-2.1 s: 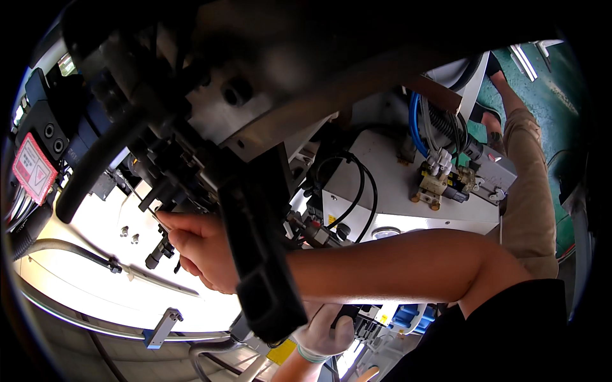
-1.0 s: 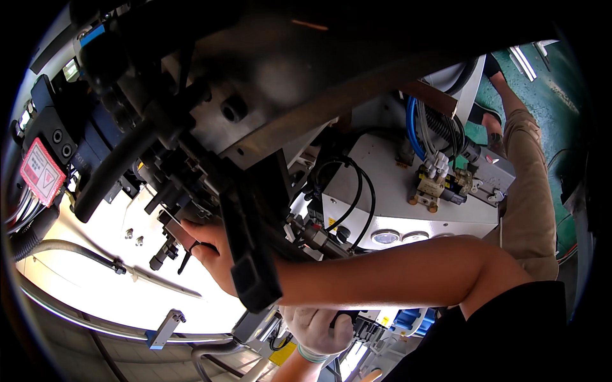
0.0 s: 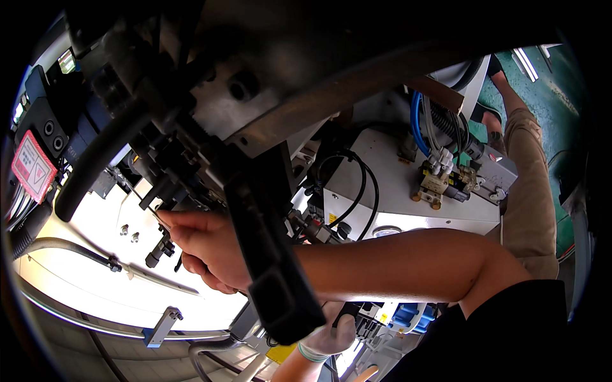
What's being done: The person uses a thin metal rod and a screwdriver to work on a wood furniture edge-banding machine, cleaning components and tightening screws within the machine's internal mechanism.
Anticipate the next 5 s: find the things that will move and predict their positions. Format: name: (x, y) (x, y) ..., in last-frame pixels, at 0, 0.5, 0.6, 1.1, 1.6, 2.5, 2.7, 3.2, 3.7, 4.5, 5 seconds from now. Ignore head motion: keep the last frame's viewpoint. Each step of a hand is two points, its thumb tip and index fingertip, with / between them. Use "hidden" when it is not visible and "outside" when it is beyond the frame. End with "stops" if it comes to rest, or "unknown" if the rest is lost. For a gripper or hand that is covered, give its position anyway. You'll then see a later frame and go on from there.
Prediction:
long screwdriver with black and green handle: (164, 225) (167, 230) (167, 230) (185, 234) (181, 241) (190, 241) (187, 238) hidden hidden (385, 256) (585, 202)
white scrap of glue residue: hidden hidden hidden hidden hidden hidden hidden hidden hidden (215, 180) (518, 77)
left hand: (348, 315)/(345, 290) (345, 316)/(344, 290) (345, 317)/(344, 291) (347, 315)/(345, 291) (350, 314)/(343, 291) (343, 314)/(341, 290) (342, 310)/(342, 287) (343, 312)/(339, 290) (342, 313)/(340, 289) (347, 290)/(342, 279) (456, 247)/(446, 230)
right hand: (172, 227)/(161, 218) (176, 234)/(166, 223) (177, 236)/(164, 224) (179, 244)/(169, 213) (181, 245)/(163, 213) (187, 243)/(170, 214) (190, 245)/(173, 217) (186, 239)/(169, 210) (186, 241)/(172, 219) (389, 291)/(384, 264) (578, 232)/(568, 214)

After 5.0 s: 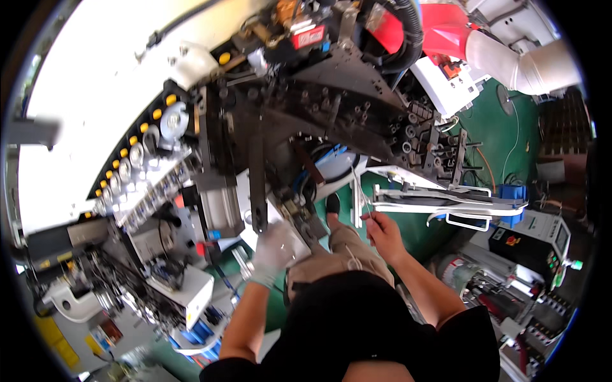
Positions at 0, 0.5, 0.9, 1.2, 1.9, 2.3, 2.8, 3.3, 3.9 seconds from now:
long screwdriver with black and green handle: (369, 212) (363, 209) (368, 206) (361, 202) (357, 199) (352, 196) (347, 194) (322, 193) (331, 216)
white scrap of glue residue: (353, 170) (334, 171) (340, 173) (337, 178) (326, 169) (318, 165) (311, 165) (312, 158) (350, 179)
left hand: (292, 242)/(288, 233) (244, 190)/(237, 178) (234, 187)/(235, 183) (237, 181)/(242, 178) (241, 184)/(243, 179) (239, 189)/(238, 182) (296, 227)/(286, 212) (321, 192)/(331, 187) (331, 216)/(340, 213)
right hand: (366, 220)/(361, 220) (368, 222)/(365, 215) (372, 220)/(371, 213) (364, 213)/(363, 205) (363, 211)/(359, 202) (358, 209)/(356, 202) (354, 206)/(351, 201) (339, 219)/(333, 213) (355, 188)/(348, 169)

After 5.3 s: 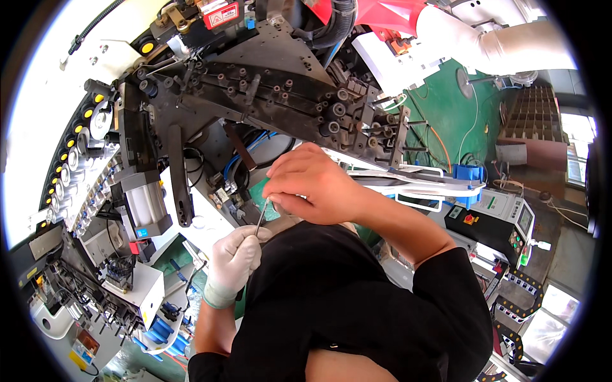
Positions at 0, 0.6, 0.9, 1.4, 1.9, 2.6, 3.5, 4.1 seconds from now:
long screwdriver with black and green handle: (256, 234) (210, 262) (209, 250) (201, 269) (177, 252) (122, 63) (153, 41) (148, 35)
left hand: (253, 237)/(266, 235) (196, 241)/(208, 233) (203, 247)/(217, 240) (197, 268)/(207, 260) (165, 240)/(178, 232) (164, 211)/(152, 190) (167, 215)/(160, 196) (160, 213)/(160, 198)
right hand: (277, 200)/(271, 197) (286, 173)/(283, 175) (264, 173)/(261, 176) (260, 129)/(258, 126) (254, 172)/(251, 171) (119, 99)/(129, 57) (149, 53)/(155, 37) (144, 45)/(151, 36)

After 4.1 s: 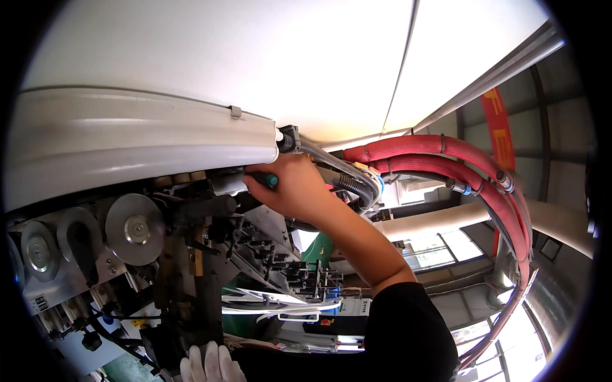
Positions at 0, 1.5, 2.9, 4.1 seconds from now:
long screwdriver with black and green handle: (257, 176) (238, 185) (263, 181) (267, 179)
right hand: (249, 183)/(256, 178) (224, 186)/(237, 185) (250, 185)/(246, 174) (247, 177)/(255, 167)

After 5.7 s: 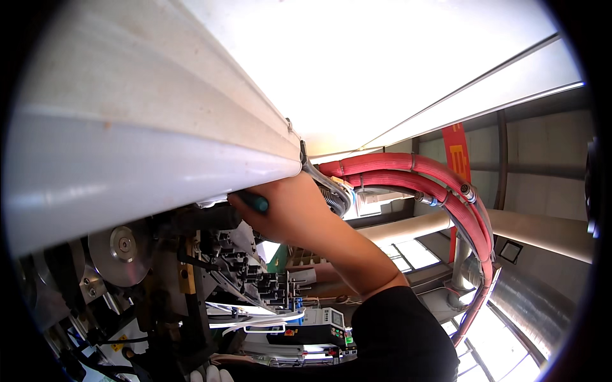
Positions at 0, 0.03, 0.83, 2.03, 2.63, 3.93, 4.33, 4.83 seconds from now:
long screwdriver with black and green handle: (245, 197) (246, 198) (245, 204) (224, 188) (233, 188) (243, 239) (233, 239) (237, 241)
right hand: (235, 200)/(242, 193) (236, 203)/(243, 195) (249, 213)/(238, 200) (215, 192)/(220, 187) (224, 192)/(229, 188) (242, 249)/(243, 242) (230, 246)/(234, 233) (236, 250)/(236, 241)

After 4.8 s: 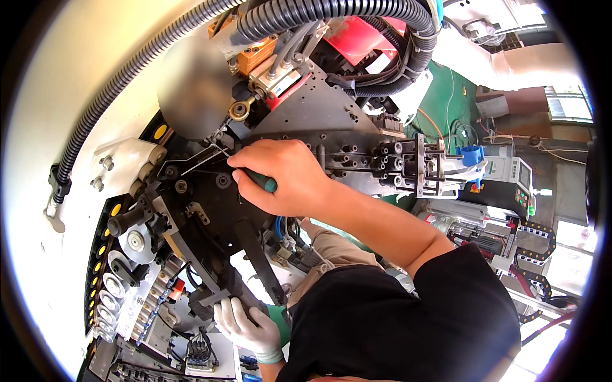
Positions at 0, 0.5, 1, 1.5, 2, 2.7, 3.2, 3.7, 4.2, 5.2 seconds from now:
long screwdriver with black and green handle: (238, 163) (253, 162) (255, 157) (262, 156) (281, 143) (262, 144) (267, 145) (270, 144) (274, 143) (270, 139)
right hand: (242, 175)/(235, 165) (261, 175)/(250, 164) (265, 170)/(253, 159) (276, 171)/(264, 159) (303, 162)/(281, 141) (281, 156)/(264, 143) (286, 156)/(269, 144) (292, 155)/(271, 144) (299, 155)/(275, 142) (295, 152)/(269, 138)

